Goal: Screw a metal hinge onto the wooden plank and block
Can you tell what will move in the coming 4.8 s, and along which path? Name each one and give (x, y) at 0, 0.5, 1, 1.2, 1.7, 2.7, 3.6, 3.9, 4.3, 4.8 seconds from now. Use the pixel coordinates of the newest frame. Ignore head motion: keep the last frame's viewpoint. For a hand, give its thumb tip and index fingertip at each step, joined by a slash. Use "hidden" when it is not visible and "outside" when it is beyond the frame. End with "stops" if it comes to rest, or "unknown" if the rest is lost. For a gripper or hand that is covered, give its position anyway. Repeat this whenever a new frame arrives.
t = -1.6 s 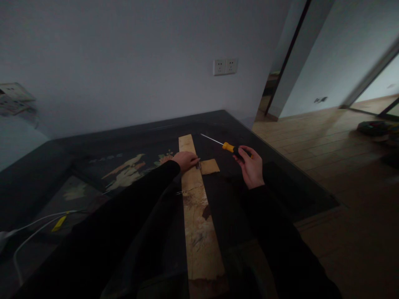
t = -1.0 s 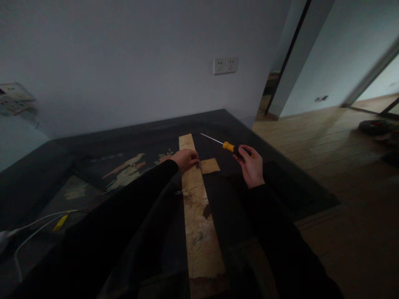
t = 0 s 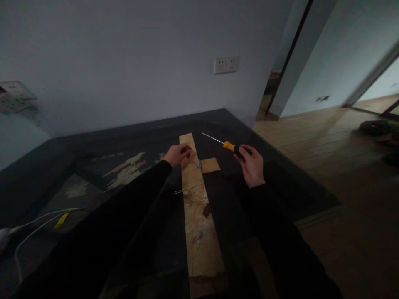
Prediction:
small silver screw: (190, 152) (122, 174) (114, 181) hidden hidden (111, 192) (111, 192) (111, 192) (111, 192) hidden
left hand: (190, 152)/(191, 153) (124, 175)/(124, 175) (117, 182)/(117, 176) (109, 181)/(110, 175) (127, 182)/(127, 174) (198, 167)/(199, 164) stops

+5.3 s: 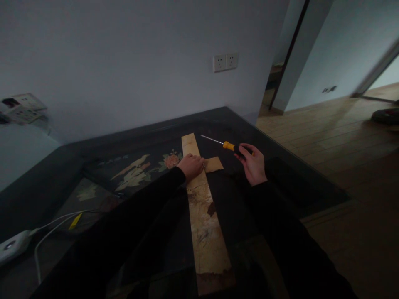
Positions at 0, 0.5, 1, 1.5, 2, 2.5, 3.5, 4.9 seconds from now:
left hand: (202, 165)/(201, 165) (202, 165)/(199, 166) (202, 166)/(200, 166) (202, 167)/(199, 167) (205, 165)/(199, 168) (202, 168)/(200, 168) (201, 163)/(196, 167) (193, 170)/(194, 167)

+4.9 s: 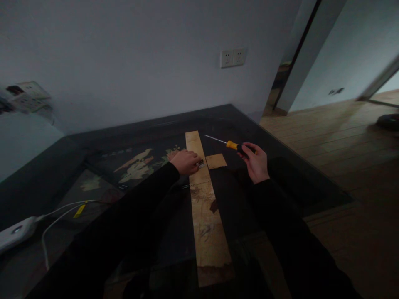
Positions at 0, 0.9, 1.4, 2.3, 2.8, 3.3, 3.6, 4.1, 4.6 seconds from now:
yellow and black screwdriver: (233, 145) (233, 146) (233, 145) (233, 145) (233, 145) (233, 145) (232, 146) (231, 150) (219, 154)
small metal hinge: (201, 165) (201, 166) (200, 166) (199, 165) (197, 166) (198, 164) (199, 164) (186, 176) (172, 187)
small silver screw: hidden hidden hidden hidden hidden (199, 164) (198, 162) (186, 174) (171, 187)
left hand: (197, 165)/(198, 163) (197, 161)/(194, 161) (197, 159)/(196, 160) (195, 161)/(196, 161) (197, 158)/(196, 160) (198, 161)/(199, 161) (199, 158)/(199, 160) (183, 176)/(182, 175) (168, 188)/(169, 186)
right hand: (242, 146)/(244, 145) (242, 145)/(245, 145) (242, 145)/(245, 145) (242, 145)/(245, 145) (242, 145)/(245, 145) (242, 145)/(244, 145) (241, 146)/(244, 145) (237, 153)/(239, 150) (227, 153)/(227, 149)

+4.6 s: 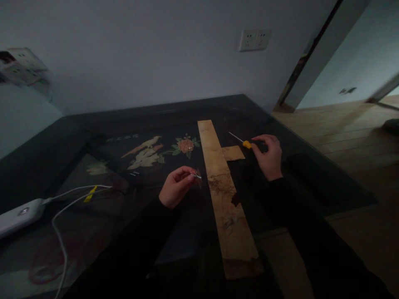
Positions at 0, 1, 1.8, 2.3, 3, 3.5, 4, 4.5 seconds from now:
small silver screw: (197, 176) (197, 176) (196, 175) (195, 174) (195, 176) (194, 178) (169, 166) (130, 168)
left hand: (195, 177)/(193, 175) (196, 180)/(195, 176) (193, 177)/(191, 174) (192, 176)/(190, 173) (190, 173)/(189, 174) (188, 174)/(189, 175) (166, 161)/(166, 165) (129, 163)/(129, 165)
right hand: (252, 145)/(252, 141) (199, 179)/(202, 180) (200, 179)/(202, 180) (202, 178)/(202, 178) (202, 175)/(204, 175) (202, 175)/(203, 176) (199, 172)/(197, 171) (193, 174)/(194, 174)

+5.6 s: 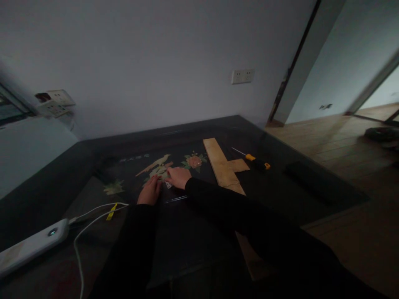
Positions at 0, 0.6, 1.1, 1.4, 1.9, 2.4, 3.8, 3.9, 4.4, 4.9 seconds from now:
long wooden plank: (229, 186) (229, 186) (233, 187) (223, 189) (185, 184) (146, 180) stops
small square wooden block: (239, 165) (239, 165) (239, 165) (239, 165) (235, 167) (225, 177) (217, 181) (216, 182) (215, 183) (195, 174)
left hand: (160, 183)/(161, 176) (187, 197)/(189, 197) unknown
right hand: (166, 179)/(168, 173) (245, 184)/(242, 177) (243, 199)/(237, 188) (235, 201)/(228, 187) (231, 171)/(229, 163) (224, 187)/(218, 173) (215, 189)/(210, 177) (214, 189)/(209, 177) (212, 189)/(207, 178) (191, 182)/(189, 171)

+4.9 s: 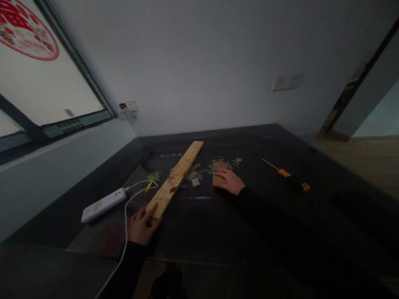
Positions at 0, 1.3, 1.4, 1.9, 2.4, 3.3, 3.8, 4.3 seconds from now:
yellow and black screwdriver: (284, 174) (284, 173) (285, 174) (281, 173) (248, 170) (212, 167) (207, 164) (206, 164)
small square wooden block: (219, 179) (204, 168) (204, 168) (204, 168) (204, 168) (200, 169) (197, 168) (196, 169)
left hand: (158, 217)/(155, 205) (160, 218)/(158, 208) (161, 218)/(158, 207) (162, 219)/(159, 207) (217, 182)/(216, 174) (210, 179)/(205, 171) (206, 177)/(201, 170) (206, 177)/(200, 170)
right hand: (214, 185)/(214, 175) (299, 186)/(297, 175) (300, 188)/(296, 176) (281, 183)/(278, 172) (250, 178)/(245, 172) (212, 174)/(209, 169) (207, 171)/(205, 166) (208, 174)/(206, 166)

